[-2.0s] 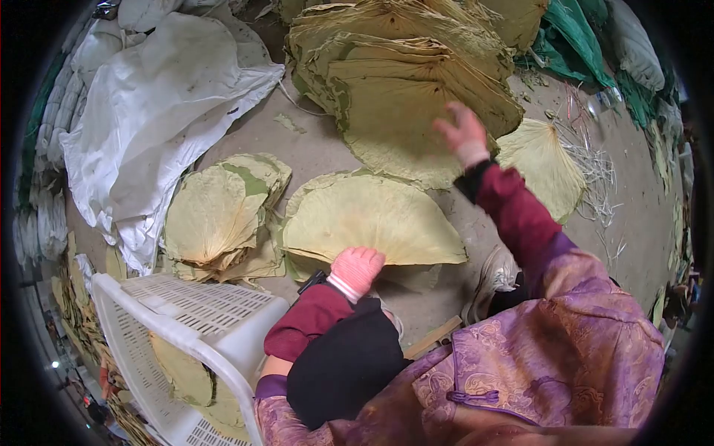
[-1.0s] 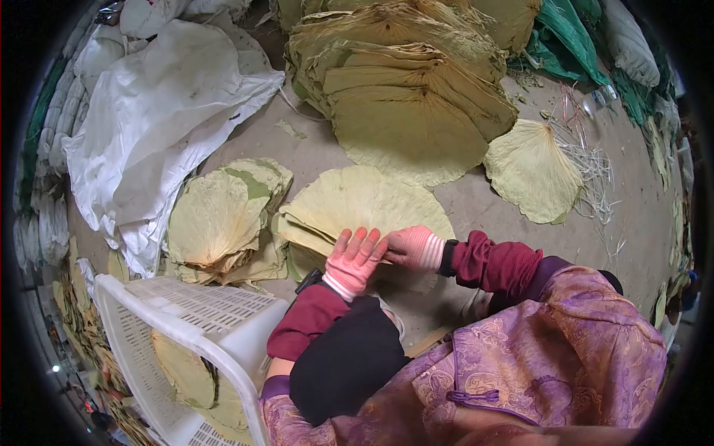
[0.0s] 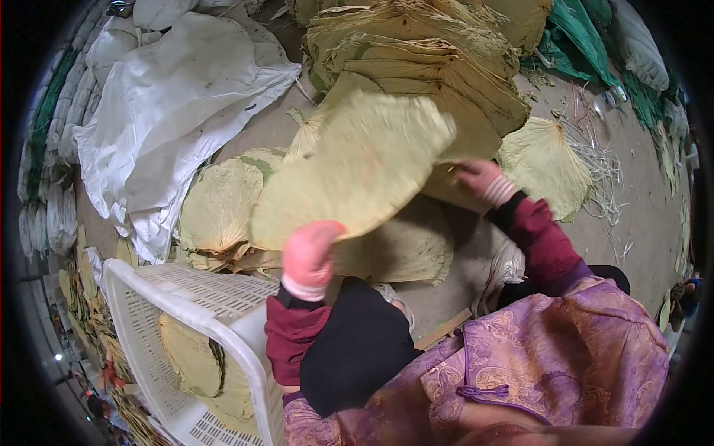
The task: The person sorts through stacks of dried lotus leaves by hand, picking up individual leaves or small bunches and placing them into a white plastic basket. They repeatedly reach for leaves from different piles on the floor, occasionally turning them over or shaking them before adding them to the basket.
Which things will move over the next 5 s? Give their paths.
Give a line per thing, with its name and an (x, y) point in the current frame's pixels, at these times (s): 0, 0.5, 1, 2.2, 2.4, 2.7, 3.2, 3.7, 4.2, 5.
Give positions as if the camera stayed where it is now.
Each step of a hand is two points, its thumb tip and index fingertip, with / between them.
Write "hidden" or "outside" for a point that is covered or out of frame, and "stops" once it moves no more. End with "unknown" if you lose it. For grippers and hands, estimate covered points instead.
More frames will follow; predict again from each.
bunch of dried lotus leaves: (351, 173) (317, 210) (340, 202) (383, 200) (380, 204) (342, 216) (378, 193) (375, 185) (382, 172) (390, 194)
dried lotus leaf: (446, 187) (359, 167) hidden hidden hidden hidden hidden hidden hidden hidden
dried lotus leaf: (331, 103) (331, 103) (328, 138) hidden hidden hidden hidden hidden hidden hidden
dried lotus leaf: hidden hidden hidden (409, 125) (403, 129) (384, 182) hidden hidden hidden hidden
dried lotus leaf: hidden hidden hidden hidden hidden hidden (422, 102) (397, 137) (391, 165) hidden
dried lotus leaf: hidden hidden hidden hidden hidden hidden hidden (442, 91) (430, 101) (415, 103)
left hand: (326, 250)/(336, 231) (371, 245)/(384, 236) (336, 235)/(335, 215) (379, 244)/(385, 238) (383, 253)/(388, 247) (391, 244)/(397, 237) (385, 228)/(388, 224) (403, 211)/(422, 192) (356, 199)/(362, 188) (402, 244)/(405, 235)
right hand: (463, 178)/(456, 169) (399, 229)/(382, 221) (374, 104)/(390, 102) (448, 118)/(447, 103) (440, 103)/(442, 94) (412, 220)/(400, 215) (433, 132)/(436, 117) (415, 164)/(412, 159) (454, 76)/(456, 67) (453, 71)/(455, 63)

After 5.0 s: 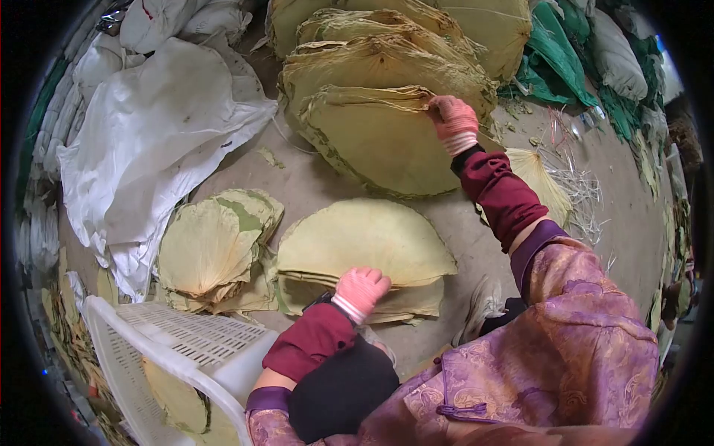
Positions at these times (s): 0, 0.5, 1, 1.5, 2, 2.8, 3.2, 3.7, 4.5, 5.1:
bunch of dried lotus leaves: (366, 242) (346, 244) (366, 240) (363, 242) (359, 235) (339, 251) (358, 242) (370, 241) (366, 242) (357, 253)
dried lotus leaf: (390, 147) (359, 221) hidden hidden hidden hidden hidden hidden hidden hidden
dried lotus leaf: hidden (396, 146) (395, 160) (368, 229) (362, 225) hidden hidden hidden hidden hidden
dried lotus leaf: hidden hidden hidden (401, 144) (401, 144) (385, 208) (362, 226) hidden hidden hidden
dried lotus leaf: hidden hidden hidden hidden hidden (399, 139) (399, 139) (387, 141) (357, 232) hidden
dried lotus leaf: hidden hidden hidden hidden hidden hidden hidden hidden (380, 141) (393, 195)
left hand: (379, 291)/(382, 282) (388, 278)/(392, 259) (381, 283)/(383, 274) (381, 281)/(387, 267) (378, 278)/(383, 263) (381, 281)/(387, 272) (376, 282)/(383, 265) (382, 283)/(385, 272) (376, 280)/(388, 265) (378, 290)/(392, 272)
right hand: (430, 111)/(432, 103) (387, 255)/(385, 246) (421, 166)/(416, 158) (393, 268)/(388, 268) (393, 269)/(389, 259) (387, 245)/(386, 240) (403, 276)/(397, 270) (421, 116)/(419, 97) (423, 111)/(417, 95) (407, 224)/(396, 217)

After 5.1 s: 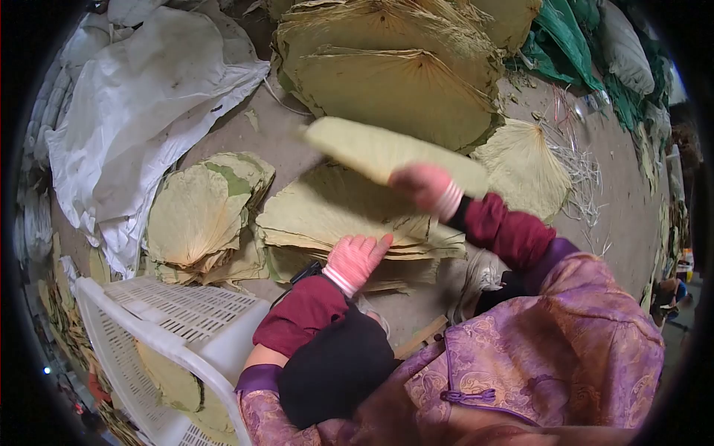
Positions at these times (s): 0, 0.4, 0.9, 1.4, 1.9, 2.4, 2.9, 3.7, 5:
bunch of dried lotus leaves: (351, 217) (351, 219) (373, 196) (362, 208) (357, 209) (352, 219) (363, 208) (355, 219) (364, 218)
dried lotus leaf: (390, 156) (373, 196) (377, 185) hidden hidden hidden hidden hidden hidden
dried lotus leaf: (396, 95) (396, 95) (396, 95) (388, 111) (362, 194) hidden hidden hidden hidden
dried lotus leaf: hidden hidden hidden (399, 75) (386, 106) (368, 195) (368, 194) hidden hidden
dried lotus leaf: hidden hidden hidden hidden hidden (395, 108) (395, 108) (384, 196) hidden
dried lotus leaf: hidden hidden hidden hidden hidden hidden hidden (405, 110) (425, 105)
left hand: (373, 257)/(388, 238) (370, 259)/(388, 240) (366, 239)/(378, 215) (376, 254)/(386, 233) (373, 250)/(384, 226) (375, 257)/(392, 241) (373, 253)/(385, 233) (375, 262)/(394, 247) (381, 263)/(393, 249)
right hand: (405, 188)/(394, 180) (385, 251)/(374, 240) (413, 106)/(413, 80) (406, 115)/(404, 105) (429, 73)/(435, 51) (389, 242)/(388, 233) (420, 91)/(426, 65) (389, 248)/(383, 238) (494, 91)/(492, 93)

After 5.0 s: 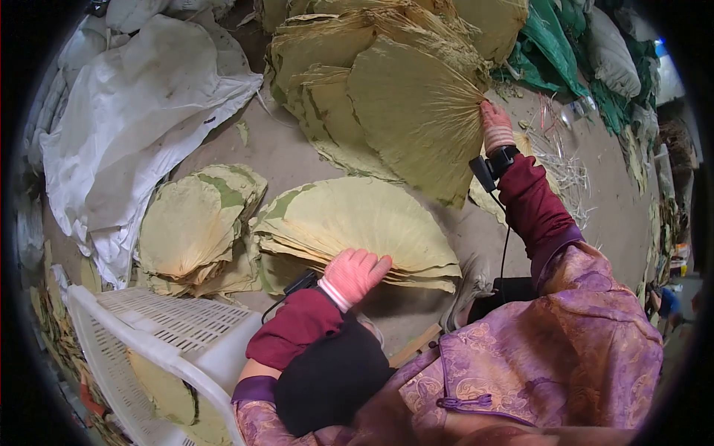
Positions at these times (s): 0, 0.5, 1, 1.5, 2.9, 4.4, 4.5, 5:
bunch of dried lotus leaves: (357, 229) (350, 218) (361, 213) (332, 146) (348, 212) (346, 215) (347, 214) (343, 239)
dried lotus leaf: (415, 117) (520, 156) stops
dried lotus leaf: hidden (393, 120) (377, 121) (437, 140) hidden hidden hidden hidden
dried lotus leaf: hidden hidden hidden hidden (369, 132) (347, 198) (349, 199) hidden
dried lotus leaf: hidden hidden hidden hidden (380, 95) (359, 127) (358, 128) (347, 213)
left hand: (374, 272)/(386, 258) (366, 260)/(389, 243) (341, 246)/(352, 221) (287, 236)/(250, 206) (364, 258)/(380, 238) (364, 256)/(377, 230) (362, 259)/(377, 233) (350, 277)/(360, 259)
right hand: (481, 102)/(479, 104) (387, 225)/(377, 219) (410, 96)/(407, 84) (389, 168)/(384, 156) (390, 130)/(388, 124) (395, 104)/(389, 84) (397, 114)/(387, 98) (392, 258)/(382, 253)

